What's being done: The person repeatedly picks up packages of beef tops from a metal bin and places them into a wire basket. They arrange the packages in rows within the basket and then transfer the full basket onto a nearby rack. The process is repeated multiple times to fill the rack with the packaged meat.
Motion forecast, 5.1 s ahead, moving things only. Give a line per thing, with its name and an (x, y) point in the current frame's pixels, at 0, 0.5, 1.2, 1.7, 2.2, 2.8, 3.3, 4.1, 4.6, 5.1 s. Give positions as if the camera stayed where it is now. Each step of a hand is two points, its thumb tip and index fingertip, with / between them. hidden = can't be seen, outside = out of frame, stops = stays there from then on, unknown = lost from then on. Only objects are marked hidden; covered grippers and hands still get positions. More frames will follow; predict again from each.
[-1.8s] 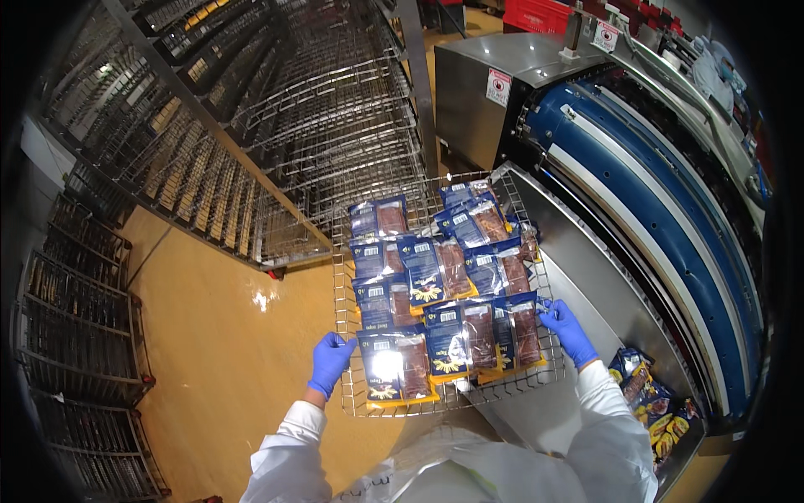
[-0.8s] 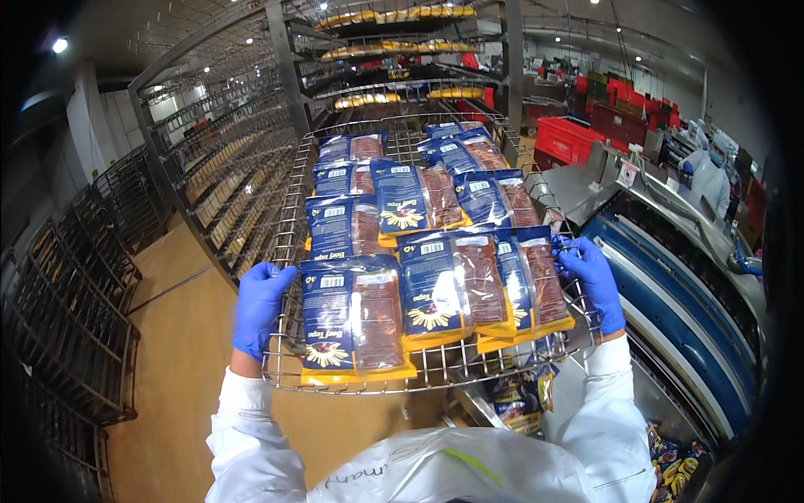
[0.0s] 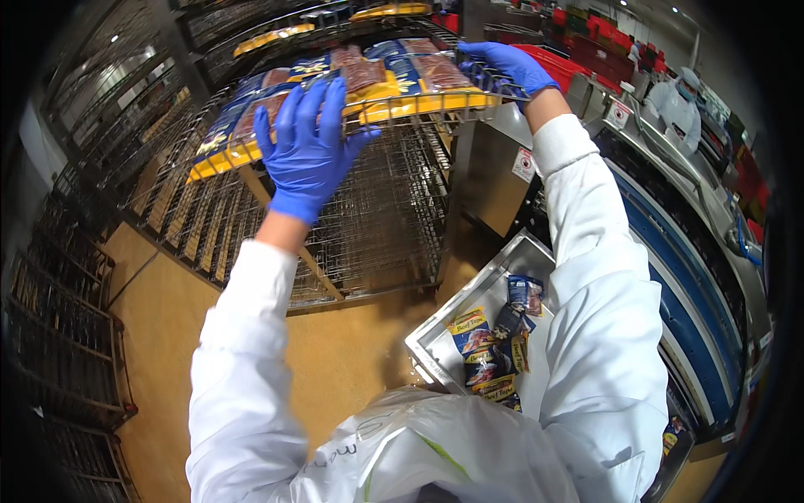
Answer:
wire basket loaded with beef packages: (345, 101) (336, 28) (321, 27) (321, 27) (321, 27) (321, 27) (321, 27) hidden hidden hidden
wire basket: hidden hidden (400, 170) hidden hidden hidden (413, 190) (426, 369) (487, 352) (502, 335)
left hand: (376, 133)/(339, 84) (362, 71)/(349, 40) (391, 161)/(374, 165) (364, 82)/(351, 72) (347, 73)/(336, 54) (344, 73)/(329, 75) (352, 183)/(313, 205) (410, 448)/(376, 438) (453, 424)/(430, 419) (441, 430)/(427, 425)
right hand: (470, 39)/(469, 57) (592, 190)/(576, 206) (558, 316)/(550, 318) (551, 313)/(545, 315) (537, 329)/(532, 332) (545, 309)/(538, 312) (573, 297)/(545, 303) (528, 439)/(531, 412) (537, 416)/(550, 406) (525, 378)/(535, 372)

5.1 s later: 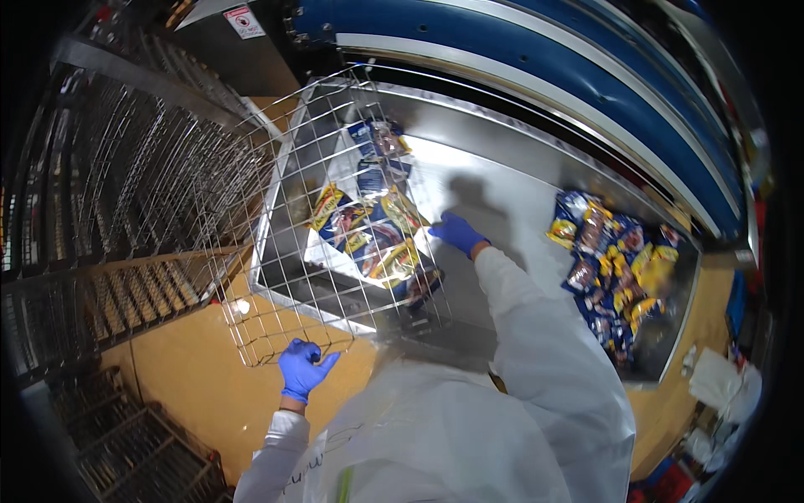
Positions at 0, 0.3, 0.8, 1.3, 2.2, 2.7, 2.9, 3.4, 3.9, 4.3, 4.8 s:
wire basket: (333, 220) (317, 214) (316, 221) (317, 221) (309, 229) (294, 238) (286, 244) (320, 229) stops
blue and yellow beef package: hidden hidden hidden hidden hidden (275, 239) (286, 252) (281, 256) (257, 209) (233, 184) (228, 174)
blue and yellow beef package: hidden hidden hidden hidden (496, 136) (301, 209) (314, 219) (359, 243) (362, 247) (293, 233) (241, 214)
blue and yellow beef package: hidden hidden hidden hidden hidden hidden hidden (347, 214) (355, 209) (266, 188) (233, 245)
left hand: (336, 357)/(316, 361) (341, 361)/(320, 361) (343, 363)/(322, 362) (347, 365)/(325, 361) (365, 349)/(349, 351) (267, 306)/(240, 287) (262, 310)/(240, 292) (288, 269)/(261, 263) (250, 223)/(246, 217) (217, 210)/(211, 203) (223, 231)/(219, 228)
right hand: (429, 232)/(442, 215) (400, 206)/(406, 205) (378, 200)/(377, 197) (377, 187)/(372, 182) (483, 141)/(502, 137) (298, 230)/(304, 223) (310, 229)/(318, 219) (365, 241)/(372, 229) (372, 243)/(375, 232) (296, 229)/(302, 213) (236, 233)/(245, 223)

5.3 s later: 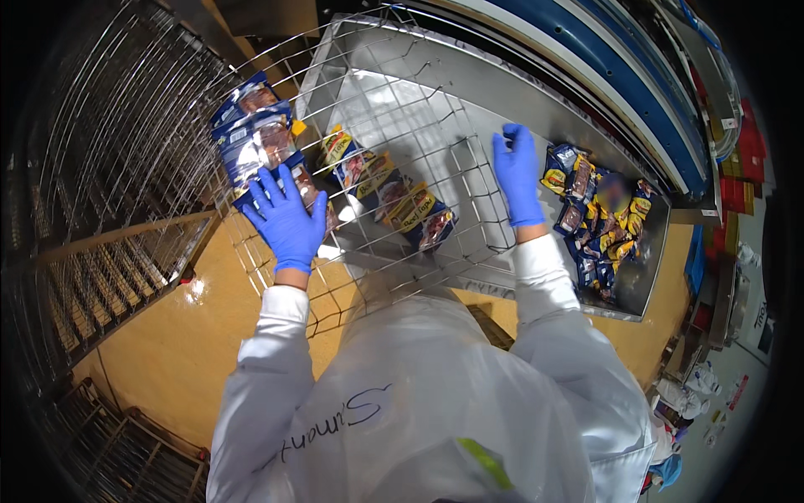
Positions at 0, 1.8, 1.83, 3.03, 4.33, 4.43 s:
blue and yellow beef package: hidden (351, 110) (324, 167) (309, 273) hidden hidden
blue and yellow beef package: hidden (405, 49) (368, 79) (369, 59) stops
blue and yellow beef package: (423, 218) (423, 218) (423, 218) (423, 218) (367, 114) (350, 120)
left hand: (319, 194)/(280, 167) (232, 207)/(262, 189) (222, 216)/(265, 197) (329, 257)/(299, 233) (346, 131)/(342, 121) (339, 146)/(322, 131)
right hand: (487, 140)/(497, 133) (426, 138)/(420, 133) (413, 159)/(401, 157) (411, 92)/(396, 68) (547, 174)/(563, 158) (561, 184)/(574, 181)

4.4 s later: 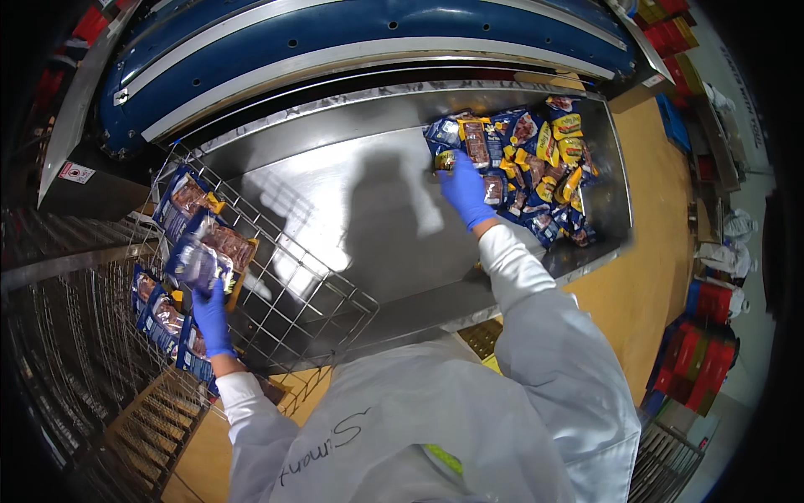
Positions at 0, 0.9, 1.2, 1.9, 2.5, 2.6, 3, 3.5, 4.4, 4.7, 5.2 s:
blue and yellow beef package: (211, 255) (215, 257) (215, 257) (206, 246) (215, 223) (216, 224) (219, 229) (217, 225) (208, 232) stops
blue and yellow beef package: (475, 141) (365, 213) (268, 297) (253, 291) (237, 284) (237, 284) (260, 275) (251, 271) stops
blue and yellow beef package: hidden (458, 137) (448, 137) (270, 313) (277, 329) (285, 322) (298, 302) (305, 299) (309, 311) stops
blue and yellow beef package: (504, 264) (504, 264) (504, 264) (504, 264) (504, 264) (504, 264) (504, 264) (504, 264) (492, 267) (498, 249) (452, 223)
left hand: (212, 285)/(199, 277) (329, 240)/(324, 227) (270, 322)/(269, 321) (213, 261)/(212, 278) (231, 232)/(202, 212) (237, 237)/(216, 211) (255, 270)/(240, 278) (250, 236)/(239, 236) (351, 311)/(312, 272) (402, 275)/(380, 230) (458, 244)/(451, 215)
right hand: (440, 172)/(454, 158) (476, 132)/(481, 119) (457, 140)/(463, 130) (288, 305)/(282, 268) (288, 335)/(289, 302) (304, 325)/(310, 290) (310, 346)/(287, 309) (304, 348)/(286, 301) (492, 257)/(492, 249) (497, 256)/(498, 250) (534, 148)/(536, 144)

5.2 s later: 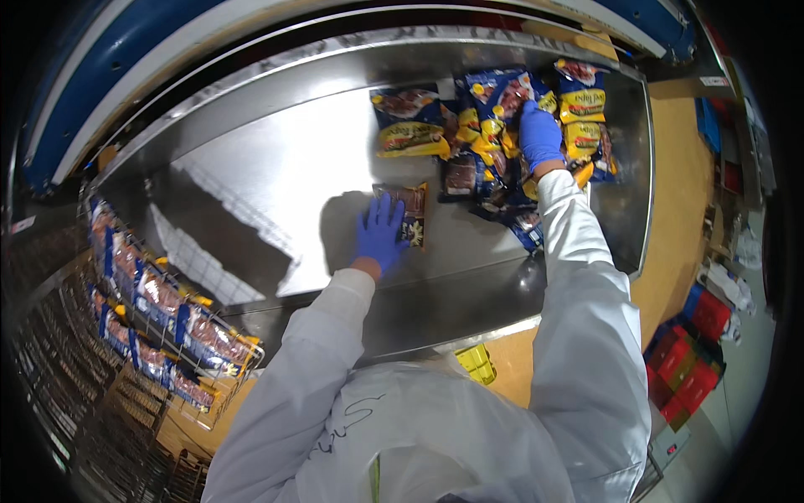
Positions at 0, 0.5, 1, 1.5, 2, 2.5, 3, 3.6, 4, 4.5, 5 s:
wire basket: (163, 321) (163, 321) (163, 321) (163, 321) (163, 321) (161, 317) (144, 428) hidden hidden hidden hidden
blue and yellow beef package: (99, 302) (99, 302) (99, 302) (99, 302) (99, 302) (103, 299) (86, 392) hidden hidden hidden hidden
blue and yellow beef package: (116, 329) (116, 329) (116, 329) (116, 329) (116, 329) (123, 321) (109, 414) (87, 471) hidden hidden hidden
blue and yellow beef package: (148, 358) (148, 358) (148, 358) (148, 358) (148, 358) (154, 345) (143, 436) (105, 493) hidden hidden hidden
blue and yellow beef package: (191, 390) (191, 390) (191, 390) (191, 390) (191, 390) (192, 387) (189, 475) outside hidden hidden hidden
blue and yellow beef package: (100, 223) (100, 223) (100, 223) (100, 223) (100, 223) (108, 220) (62, 324) hidden hidden hidden hidden
blue and yellow beef package: (123, 258) (123, 258) (123, 258) (123, 258) (123, 258) (130, 251) (87, 362) hidden hidden hidden hidden
blue and yellow beef package: (157, 298) (157, 298) (157, 298) (157, 298) (157, 298) (164, 288) (125, 404) hidden hidden hidden hidden
blue and yellow beef package: (216, 340) (216, 340) (216, 340) (216, 340) (216, 340) (215, 342) (189, 459) hidden hidden hidden hidden
blue and yellow beef package: (400, 214) (406, 203) (116, 293) (127, 311) (121, 322) (131, 297) (107, 404) hidden hidden hidden hidden
blue and yellow beef package: (528, 123) (473, 203) (399, 185) (113, 352) (163, 349) (182, 326) (158, 422) hidden hidden hidden hidden
left hand: (409, 239)/(402, 201) (416, 215)/(414, 215) (150, 293)/(142, 279) (139, 304)/(113, 296) (129, 365)/(118, 359) (176, 376)/(178, 386) (167, 456)/(174, 464) outside unknown
right hand: (529, 118)/(533, 112) (501, 227)/(493, 218) (423, 205)/(415, 193) (125, 368)/(112, 346) (180, 361)/(155, 346) (217, 253)/(224, 243) (157, 360)/(153, 357) unknown

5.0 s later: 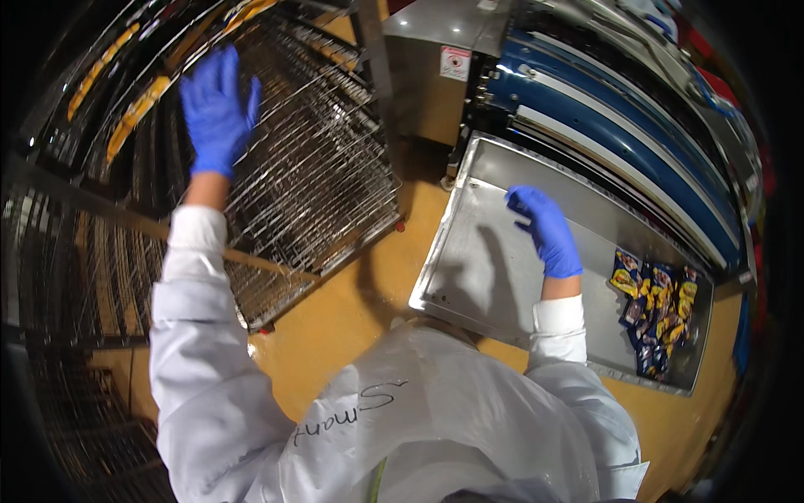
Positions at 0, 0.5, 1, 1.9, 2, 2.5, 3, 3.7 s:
wire basket: hidden (313, 139) (434, 283) (481, 270) (469, 262) (496, 260) stops
bunch of blue and yellow beef packages: hidden hidden hidden (666, 294) (669, 292) (665, 286) (625, 301) (621, 300)
left hand: (250, 82)/(228, 57) (326, 203)/(298, 238) (494, 388)/(477, 412) (471, 376)/(461, 374) (466, 377)/(456, 367) (542, 326)/(546, 294) (553, 330)/(559, 299) (556, 334)/(559, 306)
right hand: (520, 192)/(511, 194) (547, 223)/(531, 226) (558, 312)/(540, 280) (631, 308)/(645, 303) (645, 304)/(660, 294) (656, 289)/(658, 281) (619, 313)/(618, 293) (599, 327)/(597, 320)

